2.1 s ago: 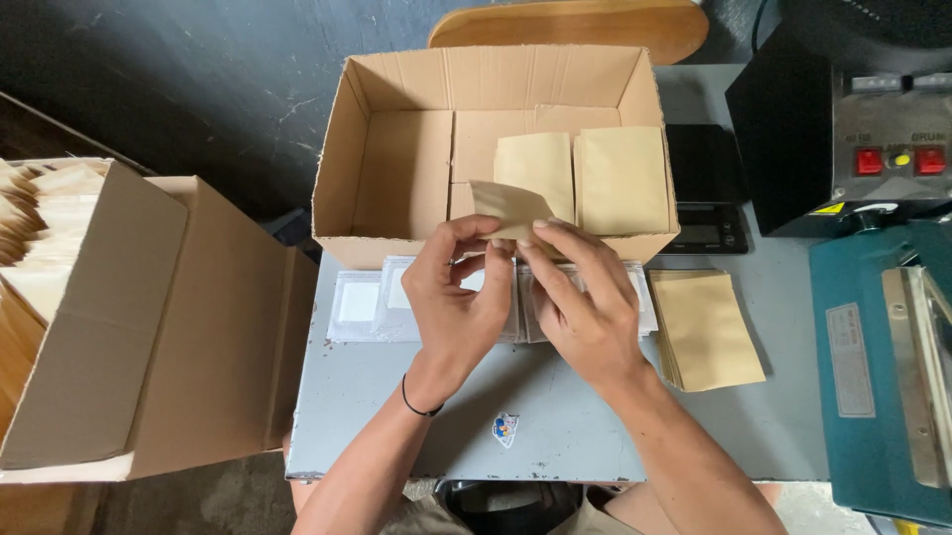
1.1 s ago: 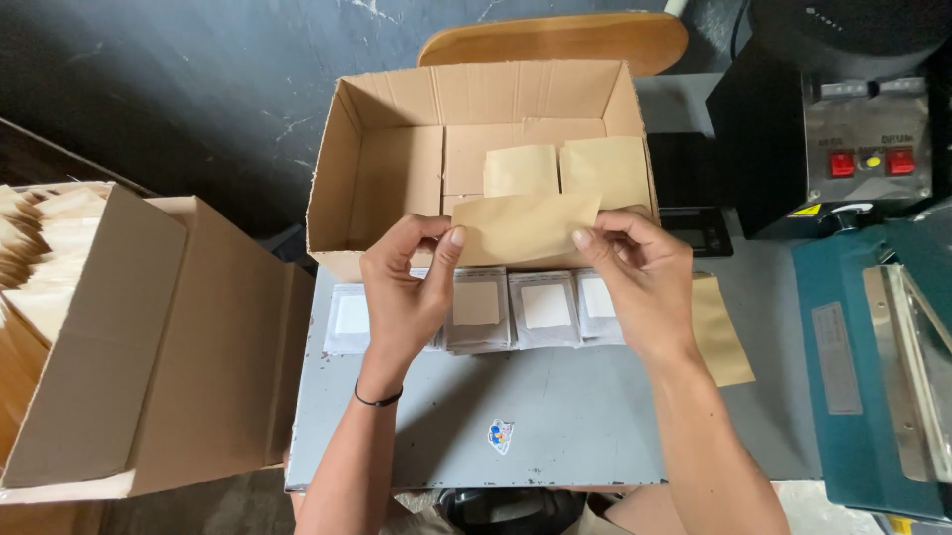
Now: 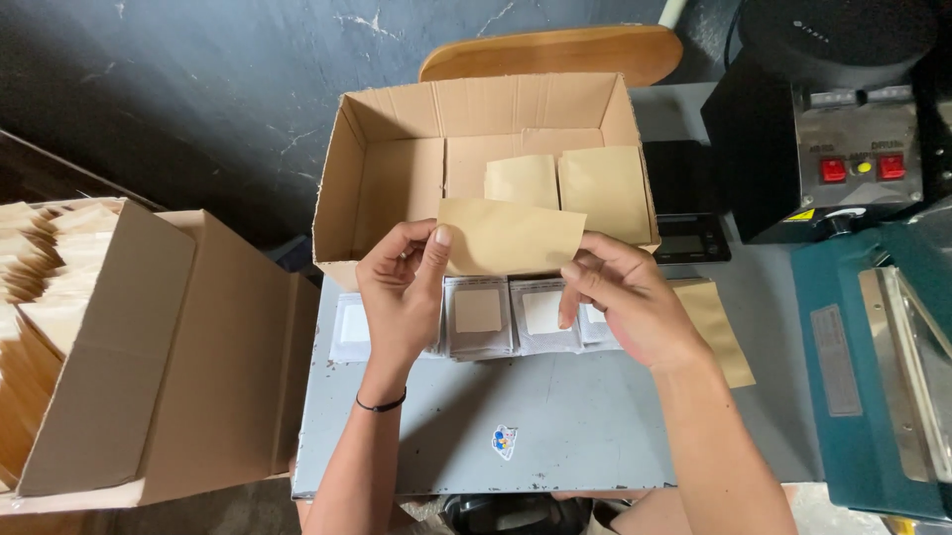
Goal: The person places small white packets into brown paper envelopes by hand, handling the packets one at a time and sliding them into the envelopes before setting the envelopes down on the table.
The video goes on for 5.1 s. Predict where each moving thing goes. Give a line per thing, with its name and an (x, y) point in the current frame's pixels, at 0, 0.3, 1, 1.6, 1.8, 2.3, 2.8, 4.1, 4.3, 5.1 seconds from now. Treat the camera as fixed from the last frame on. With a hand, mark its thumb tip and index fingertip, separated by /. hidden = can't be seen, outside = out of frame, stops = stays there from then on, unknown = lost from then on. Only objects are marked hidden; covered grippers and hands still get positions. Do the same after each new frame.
brown paper envelope: (509, 239) (498, 247) (419, 258) (414, 260) (416, 258) (401, 245) (394, 244) (348, 241) (328, 237) (331, 230)
small white packet: (546, 312) (546, 312) (546, 312) (546, 312) (546, 312) (546, 312) (546, 312) (546, 312) (546, 312) (448, 323)
left hand: (444, 234)/(453, 231) (424, 228)/(438, 227) (362, 216)/(367, 172) (346, 222)/(375, 173) (350, 223)/(381, 172) (364, 222)/(380, 176) (367, 229)/(360, 178) (338, 222)/(356, 203) (312, 221)/(330, 202) (325, 217)/(345, 191)
right hand: (565, 267)/(543, 250) (570, 279)/(543, 248) (456, 356)/(456, 316) (417, 369)/(461, 320) (404, 370)/(431, 293) (422, 353)/(432, 293) (427, 337)/(430, 299) (424, 307)/(395, 296) (423, 312)/(413, 303) (406, 310)/(403, 306)

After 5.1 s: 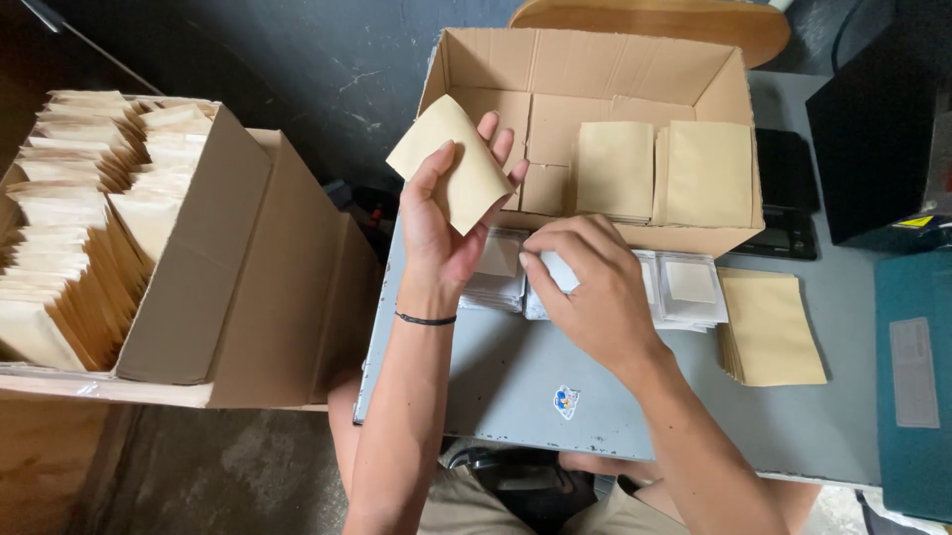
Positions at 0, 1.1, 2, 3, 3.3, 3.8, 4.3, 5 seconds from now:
brown paper envelope: (451, 162) (441, 161) (486, 172) (489, 168) (494, 170) (524, 183) (551, 192) (549, 190)
small white packet: (556, 273) (546, 254) (573, 271) (616, 242) (601, 251) (624, 268) stops
left hand: (454, 146)/(468, 124) (443, 146)/(454, 123) (496, 156)/(506, 132) (491, 153)/(491, 135) (496, 154)/(501, 135) (533, 176)/(558, 151) (553, 177)/(591, 148) (561, 194)/(571, 152)
right hand: (527, 251)/(528, 246) (565, 255)/(557, 251) (567, 291)/(599, 240) (606, 246)/(604, 202) (588, 248)/(613, 192) (580, 247)/(583, 233) (586, 255)/(577, 260) (585, 252)/(574, 262)

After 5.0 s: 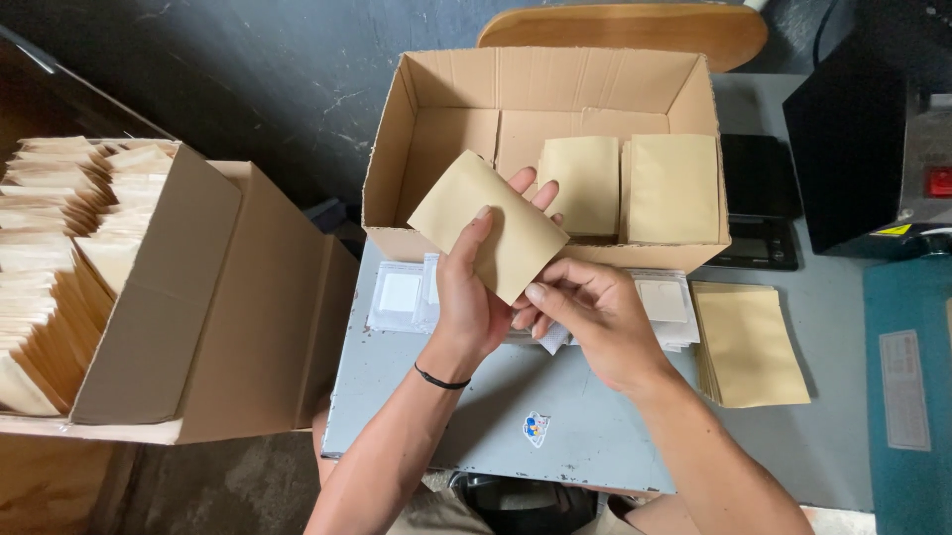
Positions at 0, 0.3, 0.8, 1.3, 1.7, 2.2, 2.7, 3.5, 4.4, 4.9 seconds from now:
brown paper envelope: (488, 224) (485, 223) (522, 216) (559, 203) (553, 190) (550, 205) (568, 195) (569, 223) (584, 216) (498, 241)
left hand: (499, 228)/(513, 183) (493, 221)/(496, 171) (497, 221)/(499, 184) (506, 211)/(444, 172) (590, 263)/(565, 236) (553, 249)/(550, 257) (503, 213)/(479, 176) (498, 219)/(500, 231) (476, 202)/(483, 215) (463, 200)/(471, 161)
right hand: (526, 287)/(519, 297) (538, 284)/(528, 293) (574, 251)/(567, 262) (607, 233)/(598, 244) (580, 246)/(582, 241) (583, 247)/(571, 254) (605, 232)/(607, 254) (631, 223)/(617, 225) (624, 250)/(614, 257) (523, 273)/(553, 280)

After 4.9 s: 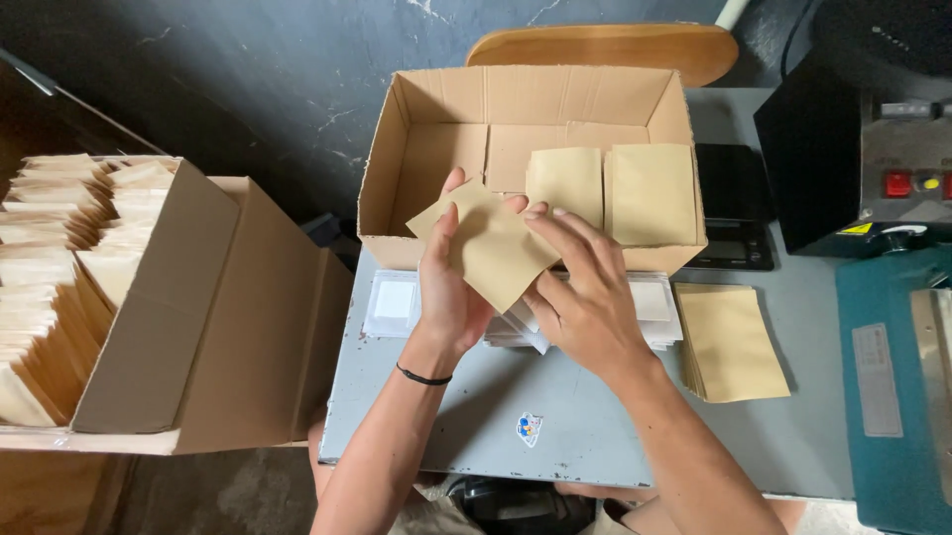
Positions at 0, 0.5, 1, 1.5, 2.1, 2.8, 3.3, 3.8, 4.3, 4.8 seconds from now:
brown paper envelope: (486, 242) (486, 244) (491, 241) (493, 251) (464, 232) (465, 232) (465, 232) (463, 233) (442, 222) (444, 222)
left hand: (453, 204)/(459, 169) (436, 211)/(454, 175) (464, 196)/(499, 179) (466, 204)/(472, 180) (457, 201)/(438, 169) (453, 202)/(438, 175) (476, 210)/(524, 205) (470, 211)/(511, 208) (447, 200)/(470, 196) (449, 201)/(474, 196)
right hand: (510, 271)/(538, 278) (534, 273)/(542, 275) (531, 283)/(549, 286) (523, 282)/(536, 274) (542, 275)/(509, 269) (520, 291)/(488, 267) (521, 296)/(487, 272) (540, 289)/(500, 271) (528, 315)/(557, 266) (517, 325)/(545, 267)

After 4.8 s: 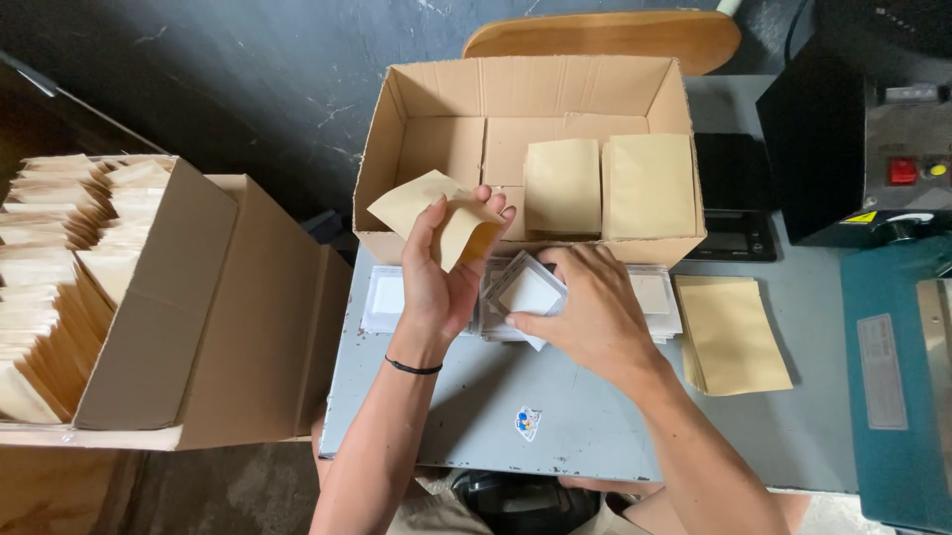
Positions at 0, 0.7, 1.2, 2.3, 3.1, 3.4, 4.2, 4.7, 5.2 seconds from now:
brown paper envelope: (437, 217) (435, 216) (446, 219) (465, 223) (476, 224) (484, 223) (465, 232) stops
small white packet: (528, 296) (531, 278) (525, 286) (531, 287) (532, 285) (533, 288) (499, 278) (491, 271) (482, 271)
left hand: (441, 196)/(468, 191) (445, 200)/(483, 187) (466, 208)/(493, 187) (489, 219)/(517, 191) (528, 232)/(548, 191) (529, 236)/(534, 199) (427, 201)/(430, 171) (425, 198)/(437, 167) (429, 196)/(447, 166)
right hand: (512, 320)/(541, 262) (533, 267)/(540, 239) (521, 278)/(536, 242) (529, 271)/(555, 230) (529, 272)/(567, 245) (522, 274)/(554, 245) (540, 276)/(509, 278) (523, 271)/(510, 281) (524, 270)/(509, 276)

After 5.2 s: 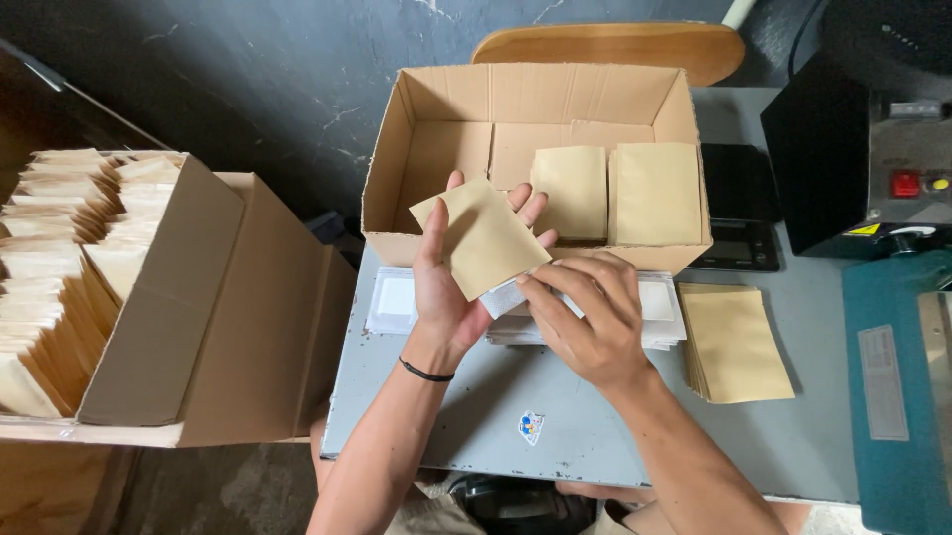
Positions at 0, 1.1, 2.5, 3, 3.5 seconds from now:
left hand: (441, 198)/(458, 169) (441, 200)/(462, 172) (453, 201)/(471, 173) (457, 199)/(477, 172) (468, 205)/(484, 190)
right hand: (535, 273)/(520, 279) (518, 273)/(512, 276) (506, 287)/(512, 285) stops

